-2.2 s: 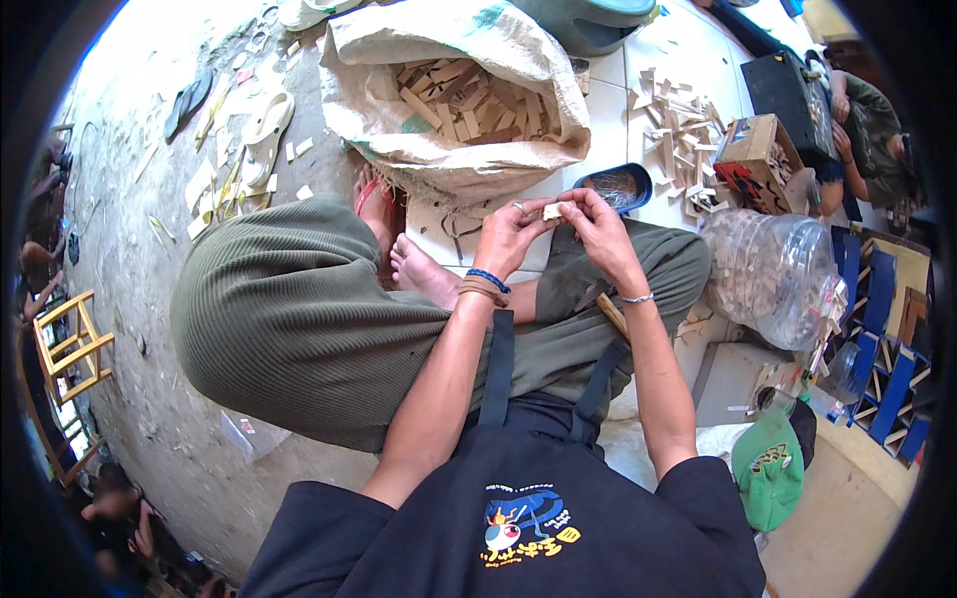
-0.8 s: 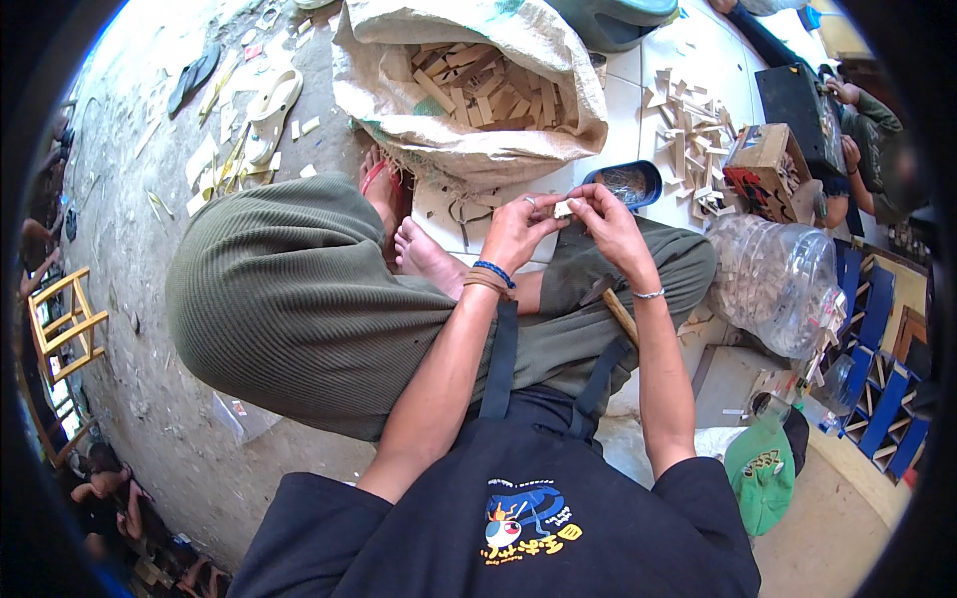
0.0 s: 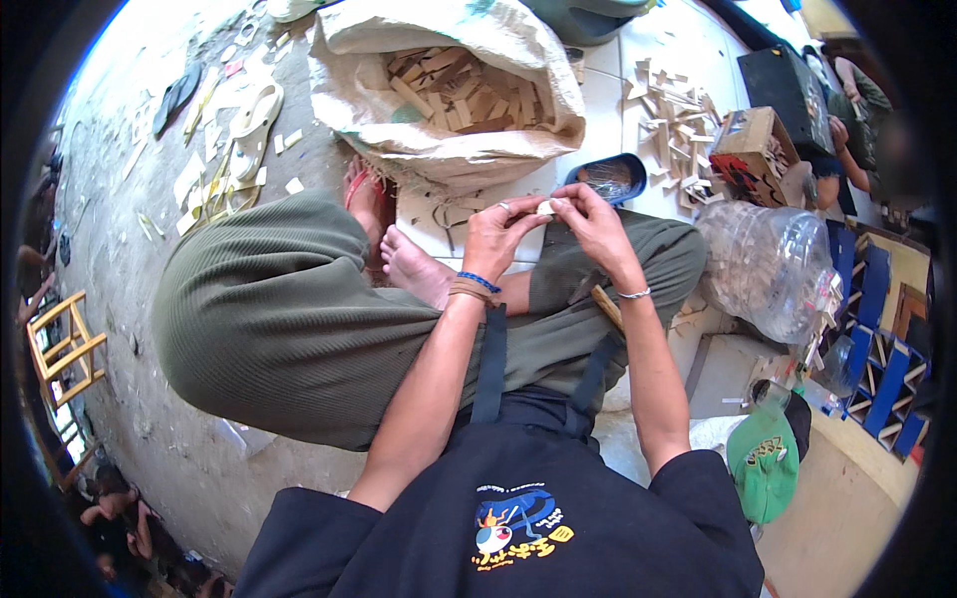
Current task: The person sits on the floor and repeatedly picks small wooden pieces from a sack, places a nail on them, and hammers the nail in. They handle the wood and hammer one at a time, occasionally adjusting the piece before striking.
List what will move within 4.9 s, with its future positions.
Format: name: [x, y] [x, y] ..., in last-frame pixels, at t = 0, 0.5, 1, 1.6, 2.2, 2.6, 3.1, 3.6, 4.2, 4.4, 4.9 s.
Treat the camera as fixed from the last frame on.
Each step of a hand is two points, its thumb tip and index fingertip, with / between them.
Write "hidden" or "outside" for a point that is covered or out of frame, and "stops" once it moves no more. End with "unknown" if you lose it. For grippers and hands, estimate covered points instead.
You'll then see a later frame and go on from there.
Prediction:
right hand: [554, 200]/[553, 198] [628, 182]/[630, 178] [626, 187]/[625, 190] [632, 182]/[635, 182] [568, 202]/[566, 195] [560, 200]/[556, 186] [557, 205]/[557, 196] [560, 208]/[561, 199] stops

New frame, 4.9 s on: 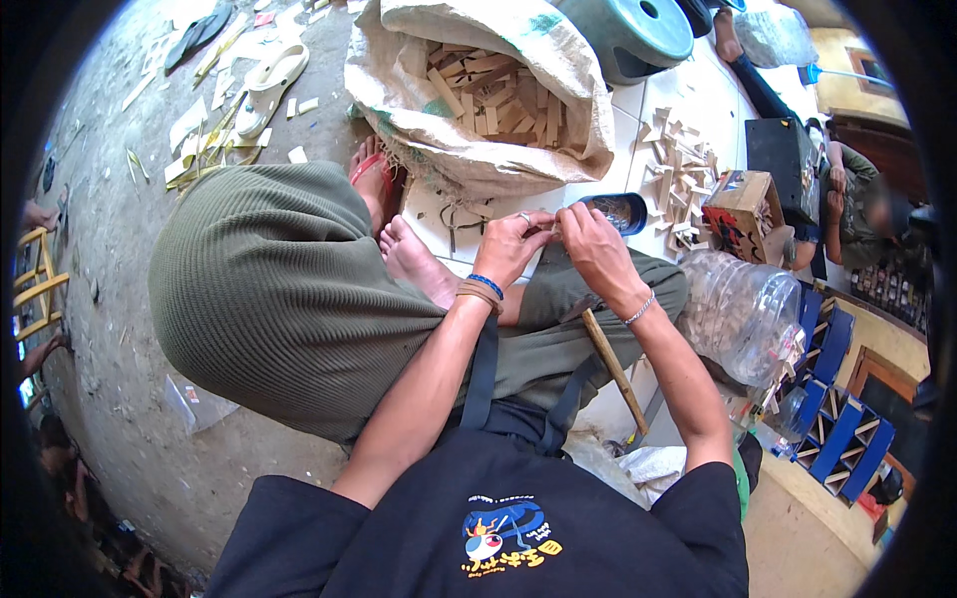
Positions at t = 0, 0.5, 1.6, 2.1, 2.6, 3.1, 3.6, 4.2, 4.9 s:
right hand: [569, 236]/[567, 225] [568, 235]/[564, 222] [583, 215]/[587, 204] [569, 222]/[566, 213] stops

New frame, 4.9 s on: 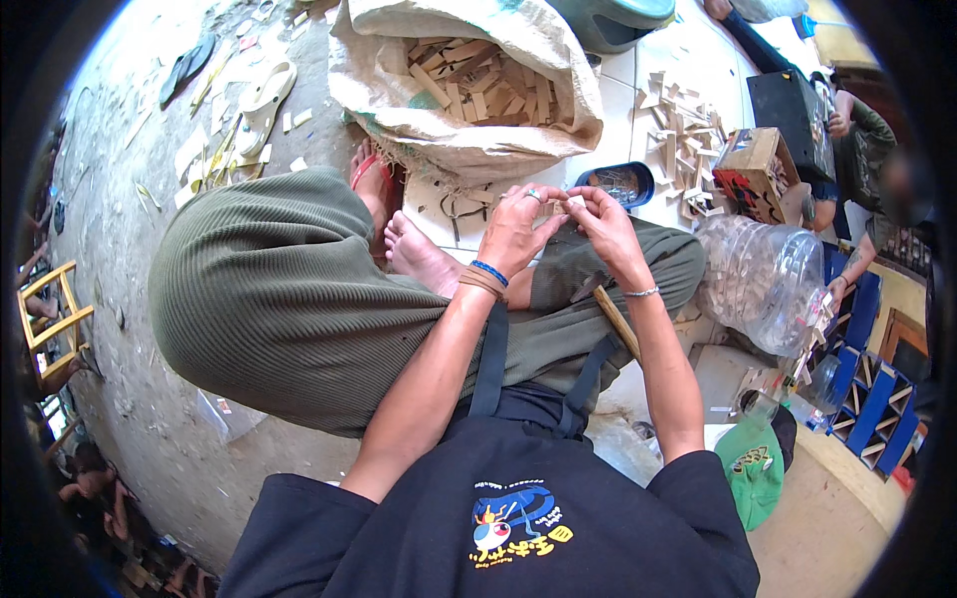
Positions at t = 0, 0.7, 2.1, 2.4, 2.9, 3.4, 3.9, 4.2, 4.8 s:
wooden-handled hammer: [621, 327] [621, 327] [621, 327] [621, 327] [621, 327] [639, 336] [657, 289] [630, 259] [621, 257]
left hand: [564, 219]/[560, 198] [561, 216]/[565, 193] [548, 202]/[542, 196] [545, 202]/[540, 197] [549, 211]/[548, 201] stops
right hand: [568, 202]/[565, 194] [569, 205]/[566, 198] [558, 206]/[558, 200] [558, 206]/[558, 199] [560, 206]/[560, 197] [615, 338]/[635, 319] [626, 316]/[637, 289] [600, 296]/[610, 248] [600, 292]/[607, 245]

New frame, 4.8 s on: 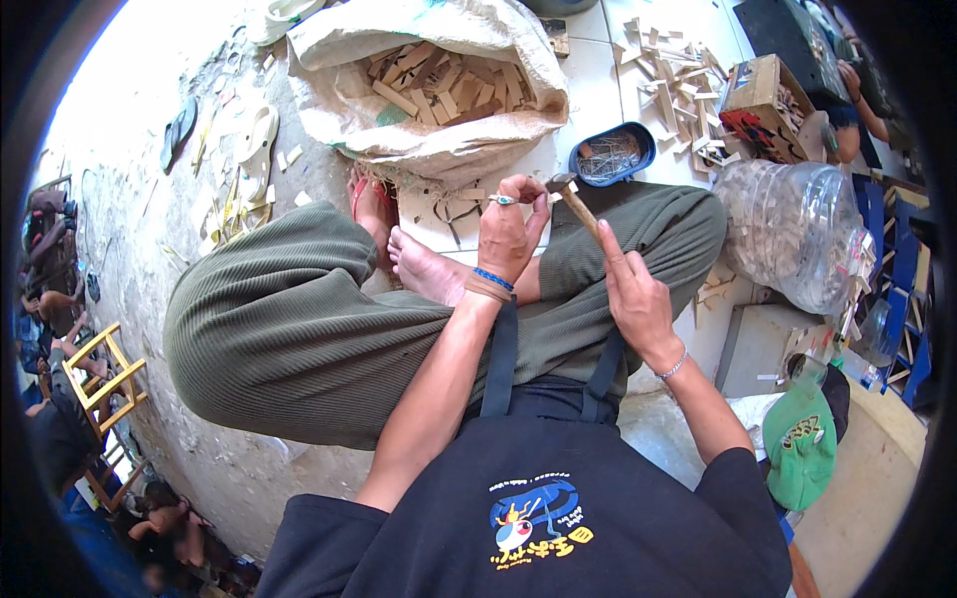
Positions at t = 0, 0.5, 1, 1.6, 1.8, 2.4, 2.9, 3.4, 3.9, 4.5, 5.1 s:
wooden-handled hammer: [601, 239] [608, 232] [601, 197] [590, 197] [592, 198] [594, 196] [591, 195] [592, 193] [591, 194] [591, 194] [606, 199]
left hand: [544, 199]/[532, 185] [544, 199]/[533, 187] [547, 198]/[534, 184] [556, 206]/[547, 176] [557, 206]/[550, 183] [557, 205]/[551, 182] [556, 205]/[551, 184] [557, 206]/[552, 185] [561, 201]/[547, 179] [555, 194]/[553, 186] [546, 197]/[543, 186]
right hand: [611, 271]/[605, 222] [611, 266]/[612, 218] [574, 186]/[577, 187] [564, 180]/[568, 192] [566, 179]/[569, 193] [569, 179]/[567, 193] [565, 178]/[571, 191] [565, 177]/[568, 187] [564, 175]/[567, 185] [563, 177]/[563, 184] [590, 195]/[596, 180]

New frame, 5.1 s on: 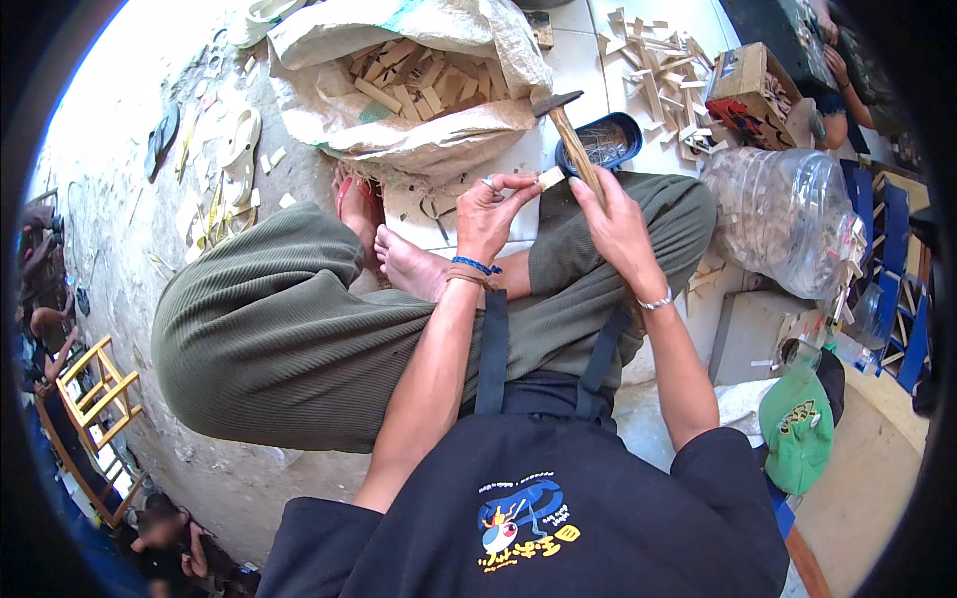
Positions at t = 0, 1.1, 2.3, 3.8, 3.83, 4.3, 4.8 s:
wooden-handled hammer: [594, 190] [590, 228] [594, 230] [595, 230] [588, 232] [597, 230] [614, 238]
left hand: [533, 190]/[530, 179] [534, 192]/[529, 181] [553, 209]/[542, 186] [541, 203]/[522, 177] stops
right hand: [578, 186]/[583, 171] [601, 257]/[589, 213] [594, 254]/[597, 208] [604, 264]/[598, 220] [603, 265]/[594, 220] [609, 268]/[602, 223] [607, 261]/[610, 223]

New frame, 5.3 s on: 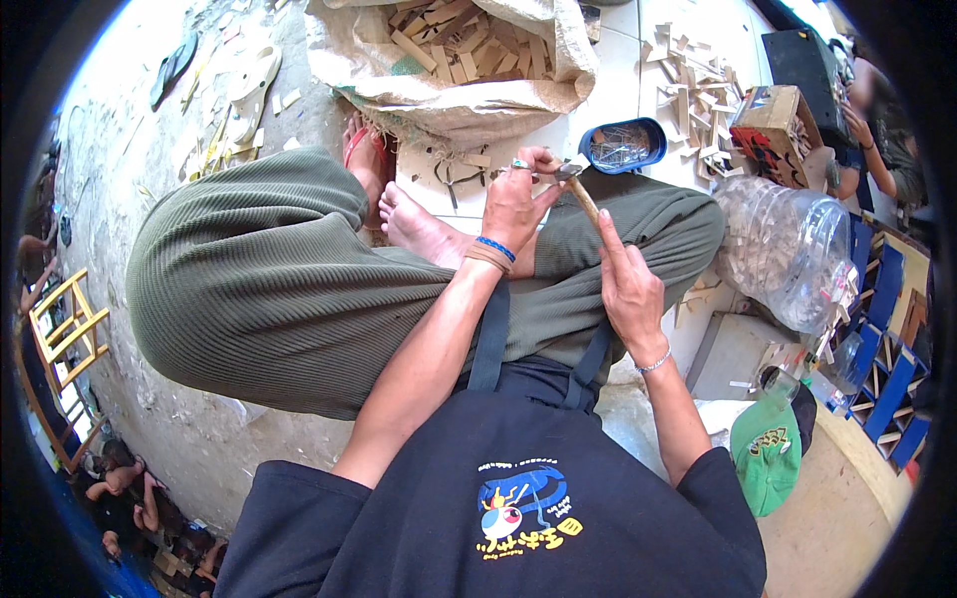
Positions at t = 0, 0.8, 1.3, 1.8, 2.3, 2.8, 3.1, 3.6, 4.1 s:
small wooden strip assembly: [567, 170] [602, 165] [624, 184] [534, 168] [554, 152] [645, 137] hidden hidden hidden
wooden-handled hammer: [603, 224] [676, 186] [681, 177] [668, 216] [602, 345] [588, 337] [591, 335] [610, 359] [610, 359]
left hand: [561, 186]/[545, 157] [596, 193]/[591, 163] [618, 203]/[623, 171] [526, 125]/[522, 116] [535, 114]/[531, 118] [691, 103]/[667, 93] [749, 57]/[721, 10] outside [452, 62]/[470, 46]
right hand: [610, 254]/[612, 211] [645, 175]/[638, 170] [647, 165]/[626, 178] [640, 216]/[641, 231] [572, 369]/[585, 351] [554, 353]/[574, 340] [559, 351]/[579, 336] [605, 333]/[633, 333] [481, 76]/[485, 60]

